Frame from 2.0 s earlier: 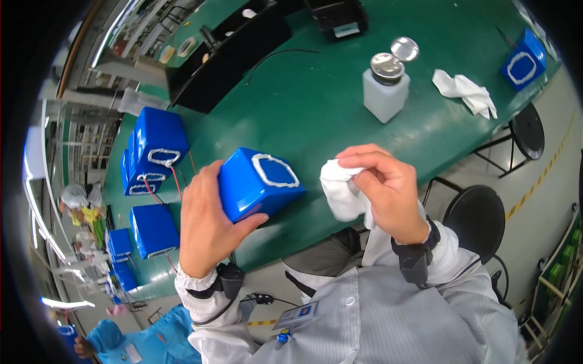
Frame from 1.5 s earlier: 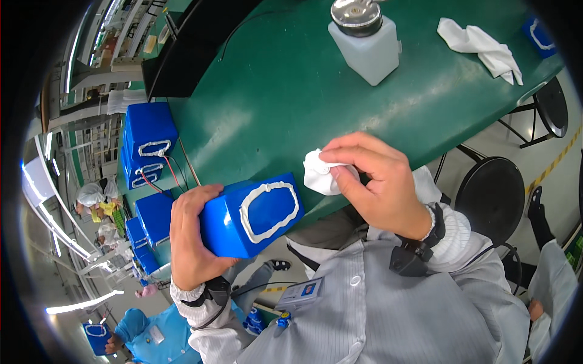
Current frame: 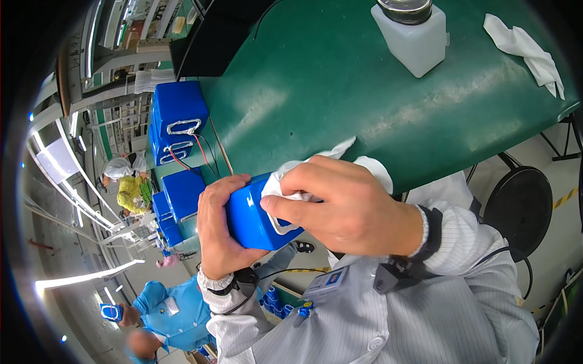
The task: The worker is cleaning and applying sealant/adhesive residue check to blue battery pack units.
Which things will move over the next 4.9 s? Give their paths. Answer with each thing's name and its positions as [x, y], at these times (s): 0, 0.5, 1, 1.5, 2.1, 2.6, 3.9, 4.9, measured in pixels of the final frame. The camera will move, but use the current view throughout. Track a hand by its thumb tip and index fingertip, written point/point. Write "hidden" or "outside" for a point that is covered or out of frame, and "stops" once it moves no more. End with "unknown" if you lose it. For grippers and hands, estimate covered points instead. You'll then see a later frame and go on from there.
blue battery pack: [260, 214] [268, 215] [279, 205] [266, 199] [272, 196] [274, 196] [281, 196] [283, 207]
white wiping cloth: [314, 168] [315, 159] [316, 149] [330, 166] [341, 161] [349, 164] [380, 131] [345, 159]
left hand: [275, 230]/[240, 182] [275, 231]/[244, 183] [271, 226]/[244, 176] [274, 222]/[239, 167] [275, 222]/[243, 168] [276, 222]/[241, 166] [272, 222]/[243, 168] [274, 231]/[244, 187]
right hand: [301, 203]/[278, 191] [271, 191]/[271, 179] [317, 164]/[306, 145] [325, 224]/[305, 199] [321, 214]/[306, 201] [324, 216]/[296, 210] [360, 180]/[350, 169] [356, 149]/[353, 136]

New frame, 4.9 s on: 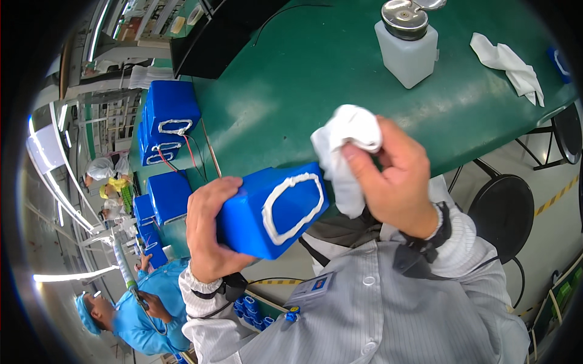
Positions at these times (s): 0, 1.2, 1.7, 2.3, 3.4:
blue battery pack: [271, 211] [239, 198] [230, 191] [255, 229] [276, 264]
white wiping cloth: [344, 155] [270, 221] [191, 245] [258, 201] [258, 201]
left hand: [261, 236]/[234, 189] [233, 237]/[188, 182] [229, 232]/[189, 180] [262, 247]/[228, 231] [305, 299]/[198, 247]
right hand: [347, 152]/[345, 139] [298, 233]/[288, 220] [249, 239]/[241, 225] [333, 162]/[314, 174] [321, 328]/[294, 176]

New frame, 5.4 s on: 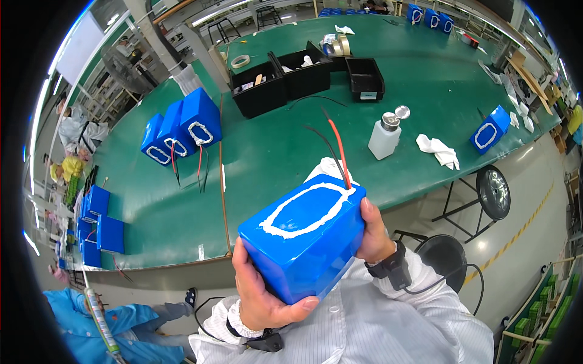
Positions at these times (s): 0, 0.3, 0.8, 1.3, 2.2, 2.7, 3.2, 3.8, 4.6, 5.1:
blue battery pack: [302, 238] [304, 239] [356, 257] [334, 249] [343, 238] [287, 213] [272, 227] [265, 235] [269, 232] [271, 224]
left hand: [315, 301]/[244, 227] [321, 309]/[250, 228] [358, 323]/[329, 261] [329, 310]/[293, 240] [331, 280]/[292, 214] [251, 256]/[240, 207] [231, 233]/[265, 206] [240, 244]/[280, 214] unknown
right hand: [362, 196]/[321, 188] [366, 195]/[322, 188] [363, 199]/[308, 206] [368, 190]/[324, 191] [375, 189]/[336, 185] [364, 201]/[327, 179] [279, 294]/[288, 222] [271, 309]/[283, 219] [268, 298]/[285, 185] [263, 301]/[280, 193]

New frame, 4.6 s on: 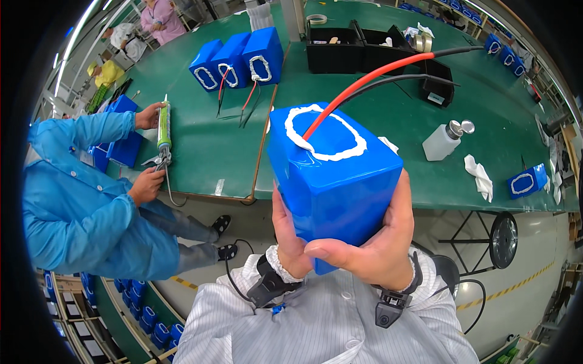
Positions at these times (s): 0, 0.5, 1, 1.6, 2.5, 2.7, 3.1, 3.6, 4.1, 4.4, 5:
blue battery pack: [332, 182] [314, 179] [323, 172] [338, 190] [331, 209] [339, 209] [335, 206] [328, 215] [316, 219] [318, 185] [317, 186]
right hand: [306, 255]/[361, 142] [292, 257]/[360, 146] [323, 241]/[369, 150] [423, 201]/[370, 140] [421, 228]/[369, 161] [427, 219]/[373, 161] [417, 215]/[368, 163] [397, 188]/[346, 164] [421, 157]/[352, 123] [425, 158]/[350, 125] [428, 196]/[358, 141]

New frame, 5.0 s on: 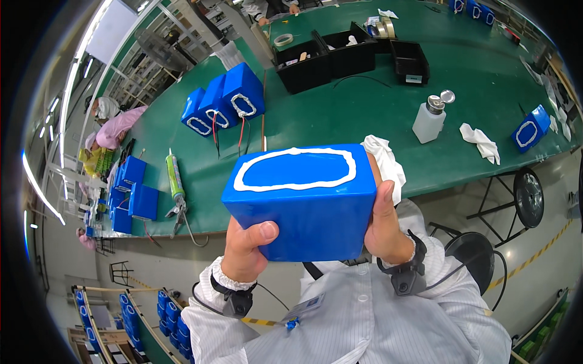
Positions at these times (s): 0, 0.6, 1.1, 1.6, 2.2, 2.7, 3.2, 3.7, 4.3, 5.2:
blue battery pack: [302, 202] [297, 214] [289, 218] [302, 210] [311, 217] [320, 209] [326, 198] [333, 214] [301, 178] [299, 181]
left hand: [272, 226]/[276, 175] [278, 255]/[271, 181] [277, 223]/[235, 188] [294, 229]/[255, 189] [297, 243]/[296, 188] [301, 243]/[320, 234] [325, 252]/[281, 194] [323, 244]/[284, 194] [336, 212]/[271, 192] [269, 213]/[275, 165]
right hand: [399, 185]/[335, 150] [318, 267]/[340, 171] [317, 276]/[326, 147] [387, 162]/[325, 148] [345, 190]/[321, 178] [364, 200]/[323, 186] [352, 236]/[346, 163] [357, 249]/[344, 167] [313, 196]/[340, 126] [339, 171]/[321, 169]

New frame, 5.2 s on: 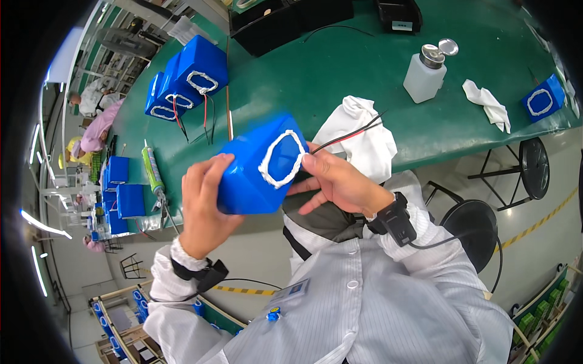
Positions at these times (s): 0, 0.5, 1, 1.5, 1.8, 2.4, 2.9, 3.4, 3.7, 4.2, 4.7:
blue battery pack: [261, 166] [260, 168] [265, 164] [267, 162] [266, 164] [265, 164] [264, 164] [267, 164] [273, 163] [266, 163] [261, 166]
left hand: [237, 203]/[227, 155] [234, 209]/[237, 138] [285, 211]/[261, 124] [287, 201]/[266, 121] [288, 199]/[268, 123] unknown
right hand: [304, 151]/[290, 144] [344, 173]/[342, 156] [293, 166]/[296, 159] [299, 175]/[303, 166] [296, 174]/[302, 167] [291, 161]/[297, 159] [288, 166]/[294, 163] [330, 211]/[310, 194] [308, 169]/[307, 159] [291, 166]/[290, 156] [283, 163]/[288, 155]

